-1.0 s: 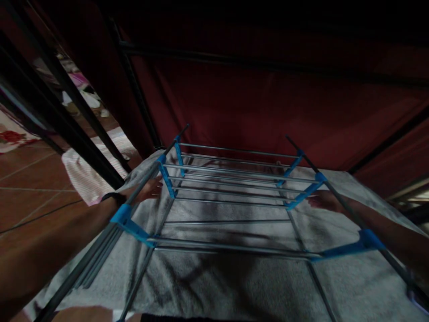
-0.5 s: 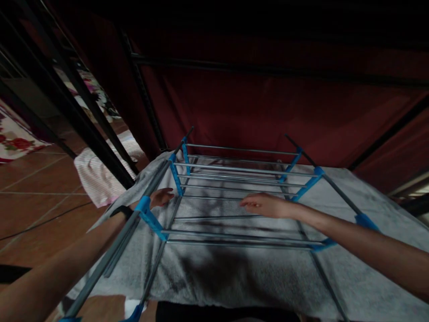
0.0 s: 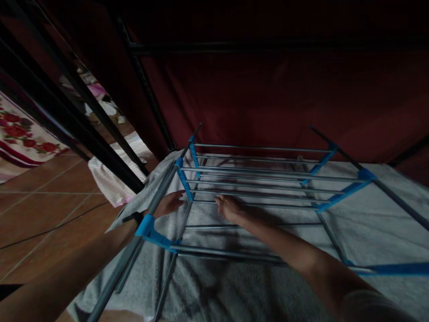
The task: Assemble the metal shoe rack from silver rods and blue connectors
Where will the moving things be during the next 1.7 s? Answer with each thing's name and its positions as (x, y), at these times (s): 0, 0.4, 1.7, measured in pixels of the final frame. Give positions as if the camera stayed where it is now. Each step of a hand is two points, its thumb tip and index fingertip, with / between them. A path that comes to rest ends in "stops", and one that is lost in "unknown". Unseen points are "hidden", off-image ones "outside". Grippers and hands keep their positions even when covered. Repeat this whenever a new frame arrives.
left hand: (189, 192)/(189, 194) (195, 200)/(192, 199) (198, 202)/(198, 199)
right hand: (220, 207)/(215, 207) (219, 205)/(212, 207) (198, 203)/(191, 200)

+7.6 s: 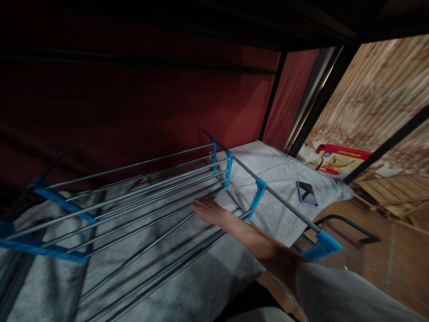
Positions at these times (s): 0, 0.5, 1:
silver metal rod: (160, 237) (163, 226) (197, 226)
right hand: (200, 210)/(193, 210) (197, 217)/(197, 216) (212, 224)/(212, 224)

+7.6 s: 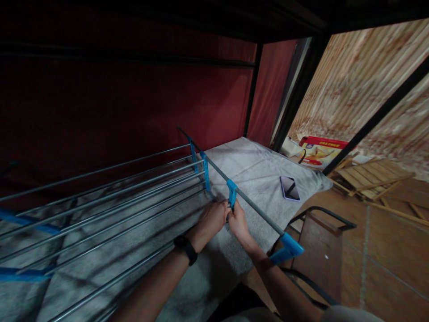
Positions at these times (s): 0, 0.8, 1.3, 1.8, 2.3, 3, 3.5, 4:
silver metal rod: (156, 255) (149, 261) (120, 281) (152, 266) stops
metal shoe rack with blue connectors: (137, 215) (138, 216) (143, 218) (148, 219) stops
left hand: (229, 210)/(229, 209) (229, 209)/(232, 206) (231, 210)/(232, 205) (145, 318)/(151, 297) outside outside outside outside

